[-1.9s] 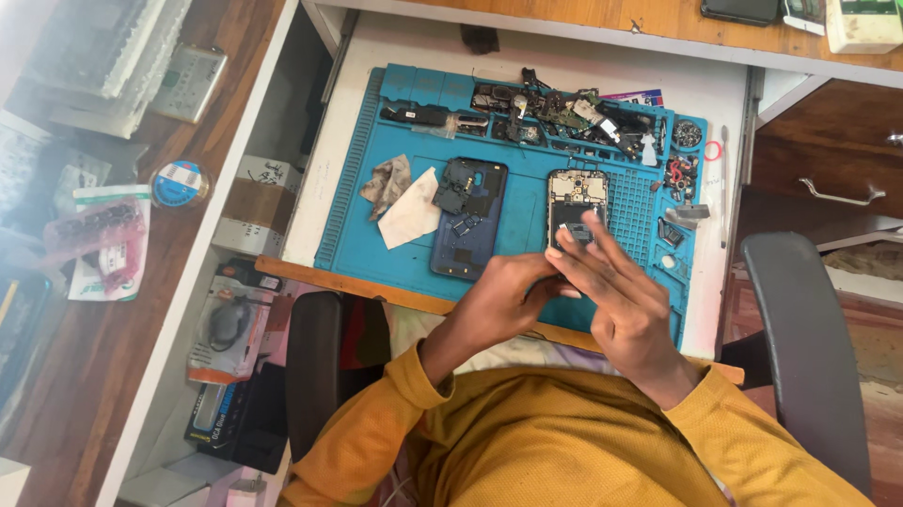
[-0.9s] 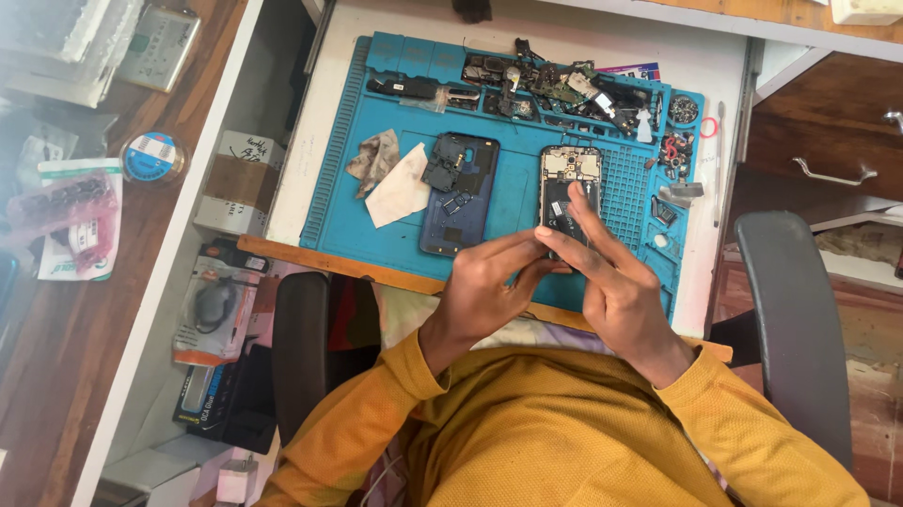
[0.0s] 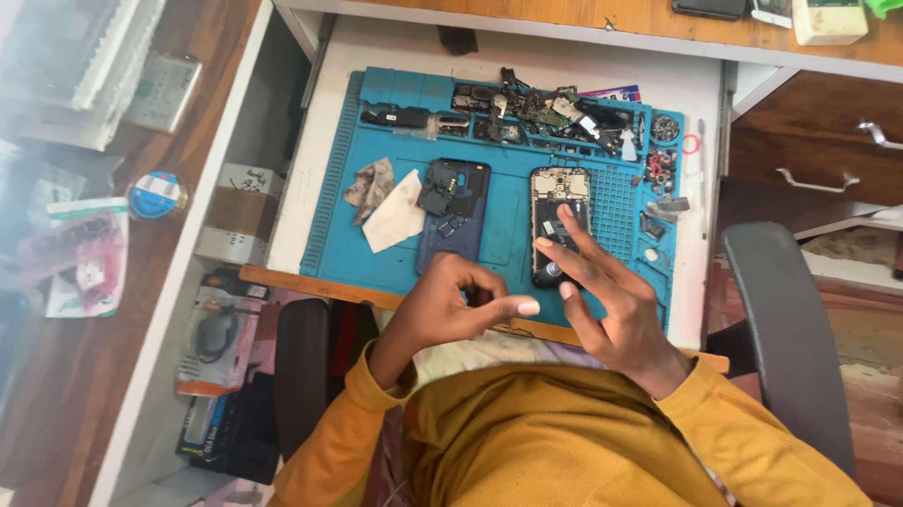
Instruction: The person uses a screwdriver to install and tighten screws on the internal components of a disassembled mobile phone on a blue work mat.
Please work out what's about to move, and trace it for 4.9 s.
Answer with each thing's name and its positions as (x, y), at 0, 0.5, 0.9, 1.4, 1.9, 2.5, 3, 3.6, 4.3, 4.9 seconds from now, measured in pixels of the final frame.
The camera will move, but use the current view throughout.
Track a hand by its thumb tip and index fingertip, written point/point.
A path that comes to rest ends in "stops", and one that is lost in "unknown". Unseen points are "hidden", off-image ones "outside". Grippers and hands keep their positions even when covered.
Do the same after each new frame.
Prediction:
small silver-blue precision screwdriver: (552, 265) (555, 263) (551, 268) (552, 270) (560, 256) (564, 250) (588, 237) (570, 244) (553, 257) hidden
left hand: (532, 307)/(504, 319) (533, 294)/(532, 269) (534, 290)/(533, 274) (534, 283)/(526, 281) (528, 289)/(521, 279) (503, 264)/(513, 260) (434, 244)/(425, 234) (469, 254)/(461, 248) (490, 273)/(484, 260) (488, 269)/(479, 258)
right hand: (567, 283)/(545, 242) (561, 281)/(553, 236) (587, 269)/(545, 235) (556, 276)/(561, 229) (560, 262)/(569, 205) (563, 257)/(592, 195) (575, 239)/(614, 180) (566, 250)/(590, 189) (554, 257)/(552, 206) (508, 266)/(542, 255)

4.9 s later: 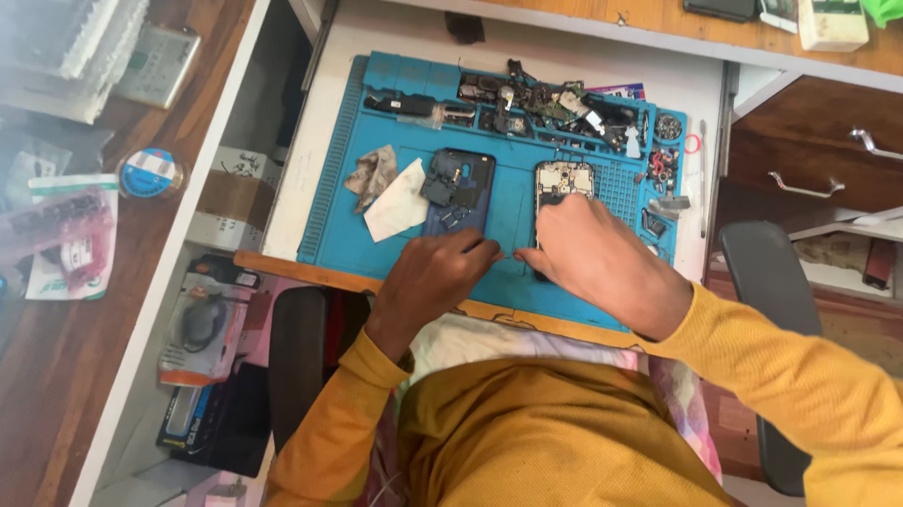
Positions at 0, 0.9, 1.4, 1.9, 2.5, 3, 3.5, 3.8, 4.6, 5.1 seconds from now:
left hand: (499, 262)/(490, 251) (501, 262)/(489, 256) (496, 258)/(492, 254) (500, 257)/(491, 250) (499, 257)/(491, 251) (492, 257)/(492, 253) (505, 255)/(487, 253) (501, 260)/(489, 255) (545, 263)/(550, 256) (540, 261)/(550, 256)
right hand: (520, 259)/(554, 249) (513, 251)/(559, 254) (516, 274)/(540, 238) (544, 256)/(539, 244) (510, 287)/(543, 272) (511, 271)/(545, 260) (517, 256)/(567, 268) (564, 245)/(546, 223) (506, 213)/(474, 213) (512, 222)/(481, 203)

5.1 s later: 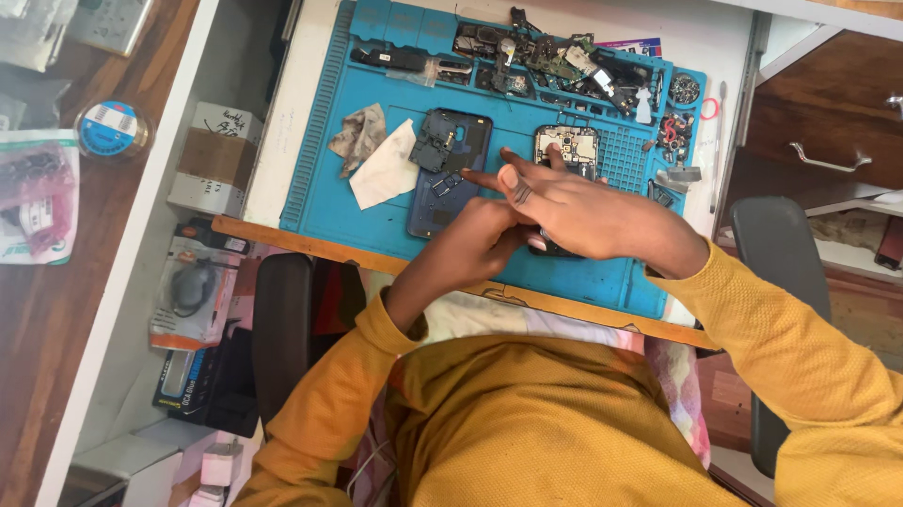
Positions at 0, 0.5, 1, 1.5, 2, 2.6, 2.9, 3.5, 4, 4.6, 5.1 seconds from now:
small silver-blue precision screwdriver: (533, 223) (535, 220) (538, 218) (538, 217) (540, 214) (570, 217) (664, 189) (662, 203) (645, 237) (627, 243) (627, 244)
left hand: (536, 235)/(547, 230) (539, 233)/(551, 220) (546, 235)/(550, 215) (531, 230)/(553, 223) (555, 237)/(549, 216) (558, 240)/(559, 201) (583, 270)/(580, 228) (565, 256)/(579, 240) (582, 263)/(579, 232) (529, 256)/(566, 211) (530, 260)/(561, 209)
right hand: (506, 192)/(475, 169) (509, 181)/(474, 162) (512, 198)/(483, 149) (518, 176)/(485, 149) (519, 167)/(490, 144) (564, 229)/(543, 198) (673, 175)/(668, 171) (674, 186)/(666, 177) (607, 245)/(619, 244) (587, 243)/(592, 256) (593, 250)/(603, 261)

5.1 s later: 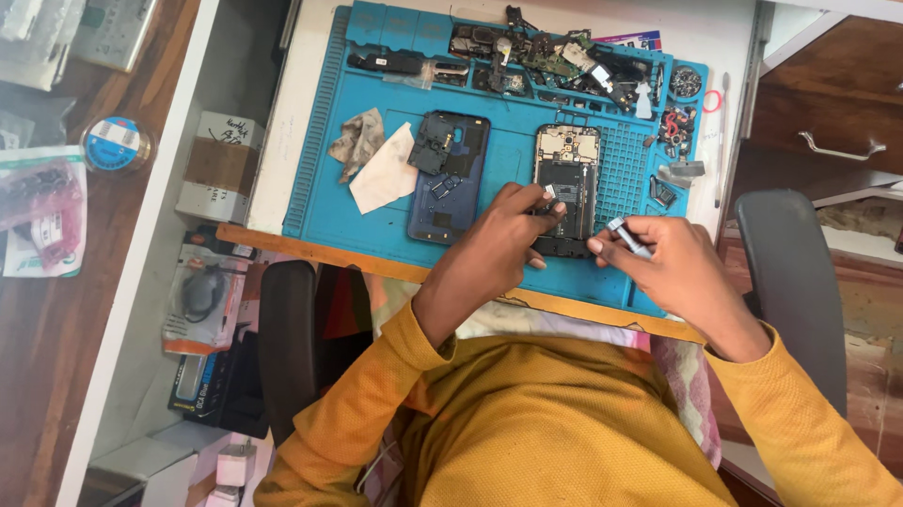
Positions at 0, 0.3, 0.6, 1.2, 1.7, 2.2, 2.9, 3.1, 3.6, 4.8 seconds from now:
small silver-blue precision screwdriver: (631, 241) (621, 249) (612, 205) (579, 187) (556, 204) (540, 225) (539, 225) (539, 227) (545, 220) (548, 222)
left hand: (532, 259)/(562, 207) (531, 257)/(566, 203) (553, 263)/(543, 219) (559, 256)/(539, 182) (551, 256)/(535, 181) (554, 252)/(533, 181) (554, 256)/(532, 183) (555, 256)/(533, 187) (550, 263)/(551, 219) (545, 263)/(550, 218)
right hand: (596, 248)/(607, 258) (592, 249)/(609, 248) (612, 218)/(622, 132) (558, 206)/(583, 148) (543, 222)/(550, 166) (547, 231)/(534, 208) (571, 224)/(531, 212) (573, 227)/(530, 215) (576, 219)/(534, 198) (590, 210)/(542, 193)

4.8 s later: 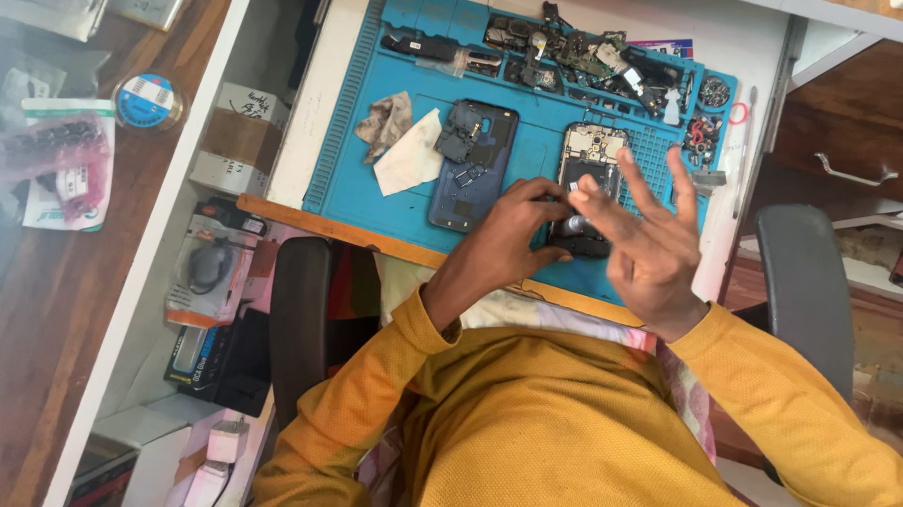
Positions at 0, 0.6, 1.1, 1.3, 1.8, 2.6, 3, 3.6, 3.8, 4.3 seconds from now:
small silver-blue precision screwdriver: (576, 220) (567, 222) (563, 222) (563, 223) (558, 225) (561, 225) (569, 223) (572, 217) (581, 218) (591, 212)
left hand: (565, 262)/(575, 218) (561, 234)/(575, 213) (573, 242)/(563, 210) (557, 235)/(580, 211) (549, 233)/(577, 209) (558, 233)/(571, 214) (556, 235)/(579, 208) (552, 227)/(563, 185) (571, 217)/(594, 178) (579, 219)/(601, 179)
right hand: (617, 212)/(574, 190) (605, 221)/(564, 197) (608, 226)/(557, 199) (612, 225)/(556, 197) (608, 222)/(552, 206) (611, 218)/(554, 201) (616, 215)/(564, 194) (622, 215)/(566, 194) (609, 224)/(578, 191) (606, 257)/(621, 231)

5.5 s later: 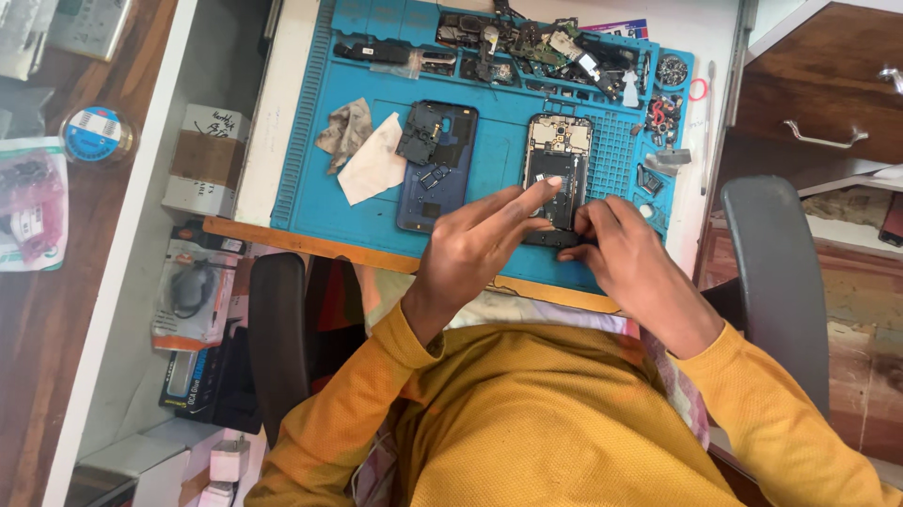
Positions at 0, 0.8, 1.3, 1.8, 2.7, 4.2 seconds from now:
left hand: (542, 222)/(552, 173) (538, 217)/(553, 167) (548, 223)/(551, 171) (521, 213)/(550, 165) (510, 219)/(546, 181) (593, 261)/(521, 156)
right hand: (571, 254)/(582, 226) (587, 237)/(570, 204) (591, 234)/(581, 203) (587, 240)/(584, 209) (586, 241)/(584, 211) (630, 115)/(610, 106)

